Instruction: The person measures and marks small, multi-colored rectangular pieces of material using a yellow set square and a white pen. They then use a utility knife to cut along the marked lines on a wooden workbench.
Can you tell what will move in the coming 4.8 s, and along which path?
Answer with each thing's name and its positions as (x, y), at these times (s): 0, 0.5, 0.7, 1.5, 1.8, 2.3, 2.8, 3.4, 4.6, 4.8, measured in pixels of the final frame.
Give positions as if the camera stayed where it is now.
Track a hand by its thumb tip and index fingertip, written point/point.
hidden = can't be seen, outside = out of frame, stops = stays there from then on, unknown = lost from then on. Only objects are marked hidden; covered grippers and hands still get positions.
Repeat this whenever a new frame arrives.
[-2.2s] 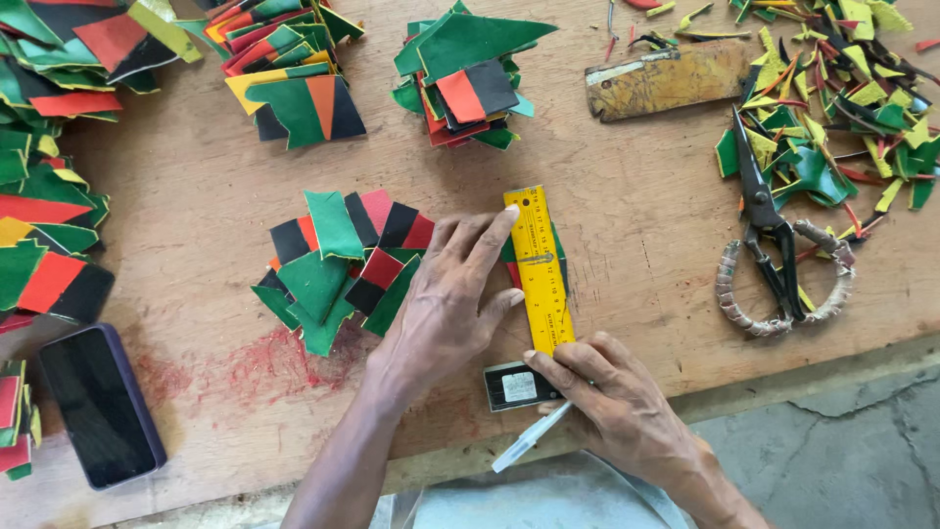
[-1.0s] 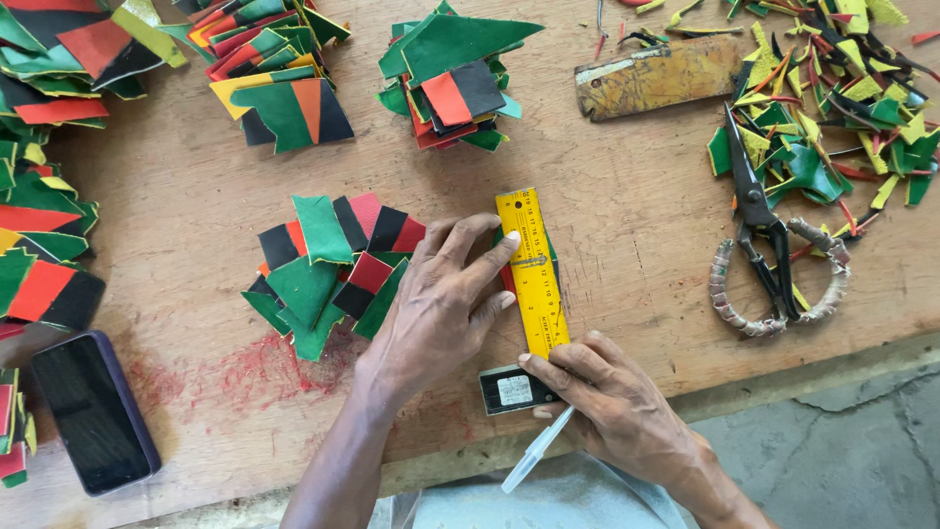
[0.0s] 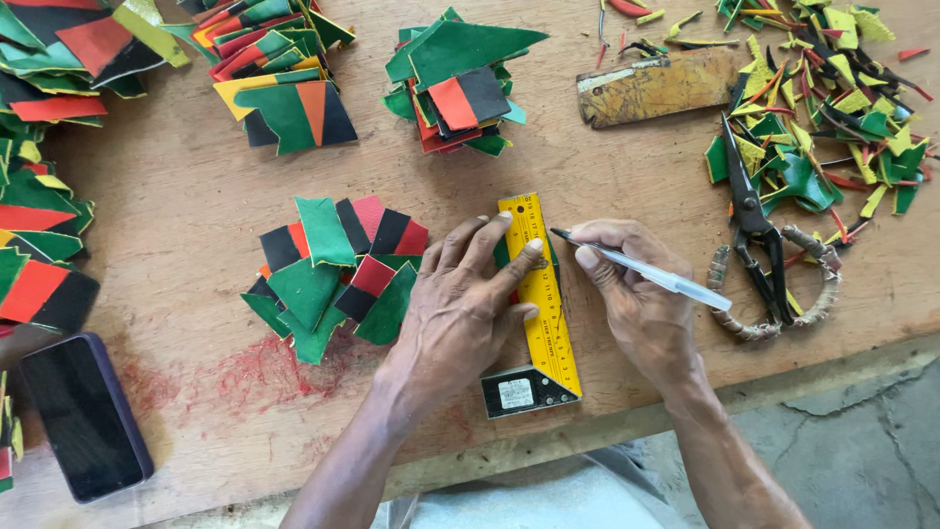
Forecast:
yellow set square with black handle: (538, 297) (537, 298) (538, 299) (538, 299) (543, 303) (674, 286) (693, 282) (679, 272) (685, 274) (676, 273)
white pen: (642, 269) (639, 273) (642, 275) (651, 349) (540, 410) (623, 388) (623, 402) (622, 396) (633, 382) (631, 375)
square green, red and black patch: (530, 269) (530, 269) (530, 269) (530, 269) (530, 269) (545, 275) (654, 95) (655, 100) (468, 72) (468, 72)
left hand: (531, 314)/(535, 251) (532, 314)/(536, 252) (532, 315)/(536, 252) (533, 316)/(537, 252) (528, 301)/(514, 213) (535, 278)/(540, 232) (642, 78)/(650, 48) (651, 76)/(658, 48) (425, 64)/outside (389, 210)/(399, 171)
right hand: (577, 252)/(575, 237) (575, 258)/(572, 245) (577, 258)/(574, 245) (591, 323)/(590, 309) (564, 435)/(540, 361) (625, 391)/(631, 332) (610, 386)/(638, 333) (608, 380)/(630, 331) (612, 370)/(640, 326) (612, 375)/(632, 314)

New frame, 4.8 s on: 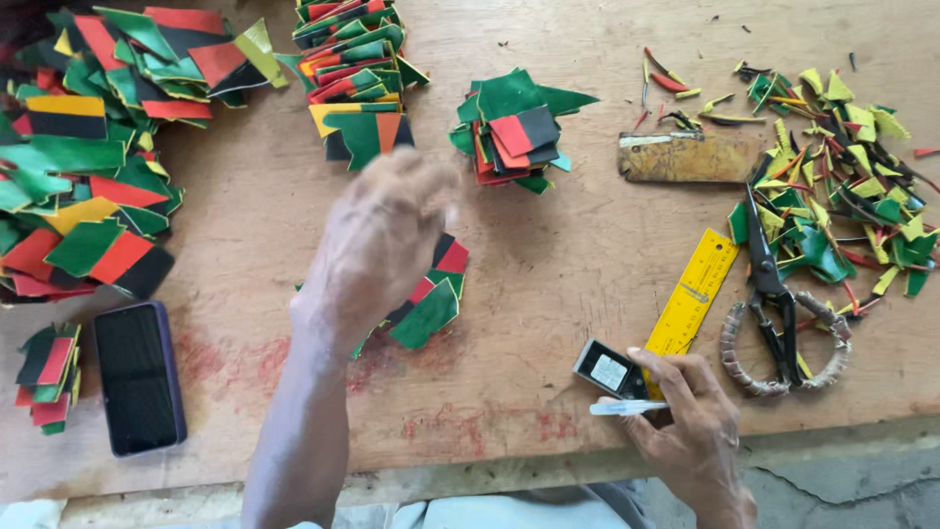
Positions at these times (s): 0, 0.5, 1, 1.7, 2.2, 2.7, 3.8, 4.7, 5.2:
yellow set square with black handle: (683, 312) (678, 310) (685, 307) (669, 329) stops
white pen: (632, 407) (634, 399) (632, 399) (669, 142) (670, 189) (616, 221) (603, 241) (609, 270) (613, 268)
jagged green, red and black patch: (417, 307) (429, 297) (527, 286) (529, 259) (536, 262) (538, 259) (554, 267) stops
worn yellow-brown rectangular plate: (689, 157) (689, 157) (689, 157) (687, 151) (665, 230) (609, 252) (593, 260) (585, 253) (589, 252)
left hand: (435, 220)/(449, 188) (435, 289)/(417, 275) (517, 270)/(523, 229) (524, 303)/(523, 237) (520, 303)/(524, 227) (521, 301)/(522, 224) (526, 286)/(540, 237) (525, 305)/(537, 262) (518, 291)/(533, 268)
right hand: (613, 406)/(638, 349) (620, 399)/(636, 344) (619, 396)/(640, 343) (683, 155)/(679, 119) (647, 242)/(656, 204) (602, 266)/(623, 222) (584, 281)/(595, 231) (601, 270)/(599, 258) (607, 270)/(604, 256)

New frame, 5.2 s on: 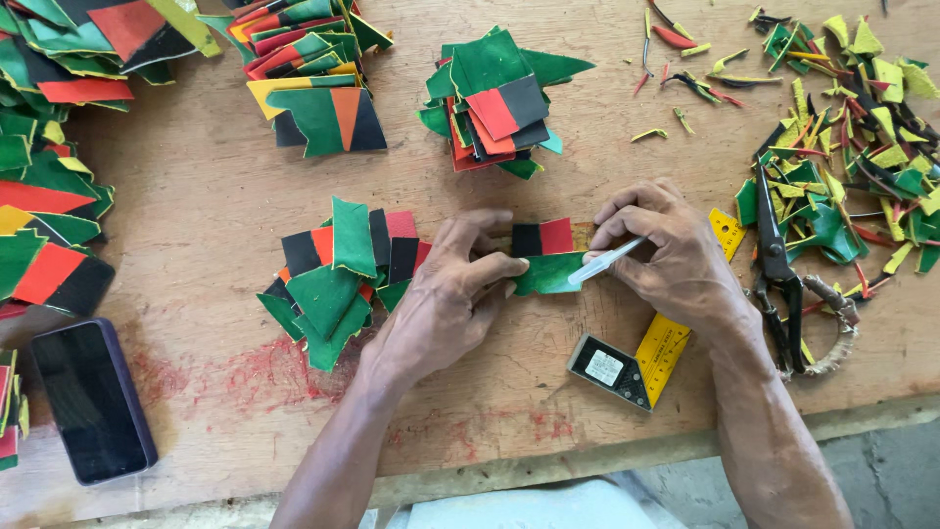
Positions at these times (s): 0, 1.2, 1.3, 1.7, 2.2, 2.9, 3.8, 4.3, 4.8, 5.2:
yellow set square with black handle: (668, 332) (691, 314) (683, 317) (550, 324) stops
white pen: (608, 259) (616, 407) (624, 434) (527, 477) (529, 456) (541, 466) (543, 470) (544, 470) (706, 378) (649, 345)
jagged green, red and black patch: (546, 257) (547, 280) (541, 278) (554, 290) (553, 283) (547, 284) stops
worn yellow-brown rectangular plate: (582, 242) (656, 117) stops
left hand: (506, 293)/(522, 267) (549, 314)/(545, 276) (543, 311)/(538, 274) (518, 298)/(535, 262) (519, 310)/(538, 260) (519, 308)/(541, 261) (518, 309)/(541, 263) (534, 325)/(541, 262) (540, 323)/(545, 263) (540, 322)/(551, 268)
right hand: (602, 260)/(599, 247) (627, 434)/(636, 356) (633, 431)/(639, 370) (557, 445)/(538, 386) (563, 436)/(534, 386) (551, 441)/(536, 387) (551, 441)/(537, 389) (550, 443)/(537, 391) (634, 346)/(620, 318) (588, 314)/(589, 298)

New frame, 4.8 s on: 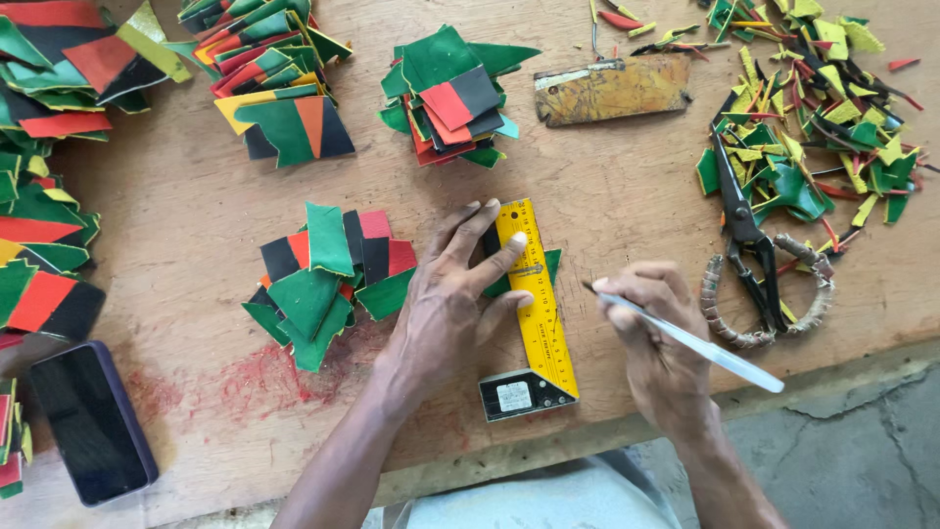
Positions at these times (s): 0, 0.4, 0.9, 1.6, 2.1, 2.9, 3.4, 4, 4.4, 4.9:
yellow set square with black handle: (536, 298) (528, 300) (528, 304) (666, 290) (652, 275) (560, 299) (562, 296) (563, 297) (564, 296) (555, 302)
white pen: (686, 338) (629, 312) (565, 416) (604, 372) (603, 390) (529, 429) (526, 429) (529, 428) (530, 427) (740, 329)
jagged green, red and black patch: (524, 263) (524, 263) (524, 263) (533, 283) (547, 272) (542, 265) stops
left hand: (524, 301)/(523, 242) (524, 301)/(529, 246) (524, 302)/(523, 235) (496, 305)/(549, 274) (528, 314)/(524, 268) (532, 319)/(540, 246) (535, 318)/(542, 243) (535, 321)/(543, 245) (539, 319)/(544, 245) (539, 313)/(539, 245)
right hand: (614, 314)/(599, 288) (568, 287)/(567, 271) (559, 407)/(545, 361) (603, 405)/(611, 337) (623, 389)/(616, 333) (567, 419)/(533, 365) (563, 416)/(530, 362) (567, 416)/(534, 362) (566, 415)/(532, 360) (654, 306)/(635, 277)

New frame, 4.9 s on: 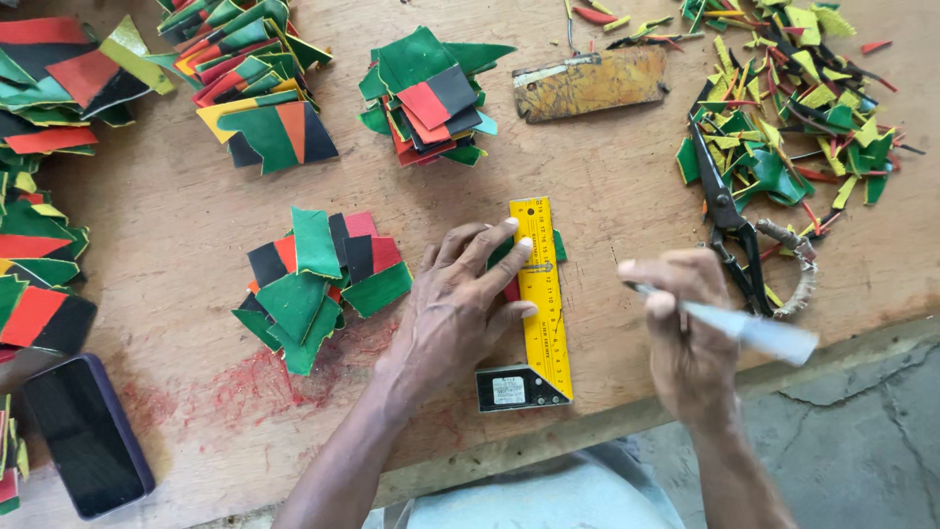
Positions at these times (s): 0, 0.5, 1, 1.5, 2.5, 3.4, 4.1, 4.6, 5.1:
yellow set square with black handle: (540, 297) (537, 298) (536, 304) (640, 285) (623, 303) stops
white pen: (723, 319) (648, 273) (578, 374) (592, 351) (635, 86) (558, 186) (553, 201) (567, 183) (573, 179)
jagged green, red and black patch: (526, 264) (526, 264) (526, 264) (534, 269) (532, 268) (506, 245) (507, 243) (436, 124) (428, 84)
worn yellow-brown rectangular plate: (590, 84) (590, 84) (590, 84) (590, 84) (602, 134) (547, 246) (552, 233) (547, 213) (545, 212)
left hand: (529, 312)/(526, 245) (530, 313)/(535, 251) (530, 316)/(520, 233) (533, 320)/(512, 231) (509, 278)/(509, 246) (508, 286)/(486, 208) (509, 290)/(497, 220) (461, 190)/(405, 100) (369, 213)/(333, 149)
right hand: (640, 300)/(620, 273) (585, 256)/(583, 243) (567, 371)/(562, 335) (589, 387)/(606, 328) (624, 182)/(630, 104) (542, 222)/(557, 193) (558, 269)/(554, 198) (578, 240)/(565, 170) (578, 240)/(570, 168)

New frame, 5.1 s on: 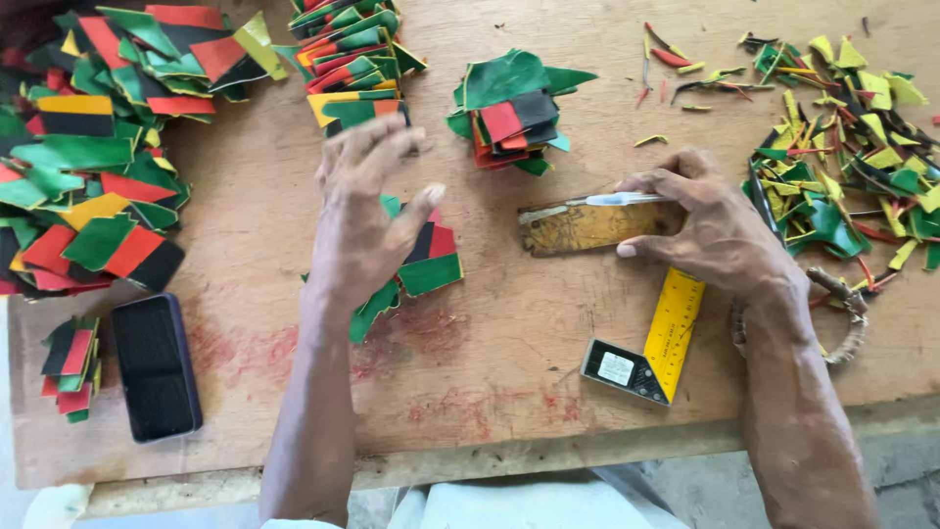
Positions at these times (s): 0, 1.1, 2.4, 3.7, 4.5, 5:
white pen: (627, 198) (684, 236) (621, 279) (608, 250) stops
small green, red and black patch: (427, 259) (540, 277) (543, 267) (548, 269) stops
worn yellow-brown rectangular plate: (596, 225) (618, 150) (588, 263) stops
left hand: (440, 201)/(421, 139) (522, 275)/(515, 228) (545, 311)/(535, 245) (525, 303)/(533, 224) (515, 291)/(534, 235) (516, 280)/(536, 248)
right hand: (624, 255)/(625, 188) (675, 259)/(693, 203) (623, 296)/(599, 236) (578, 281)/(608, 238) (583, 285)/(604, 241) (584, 286)/(608, 242)

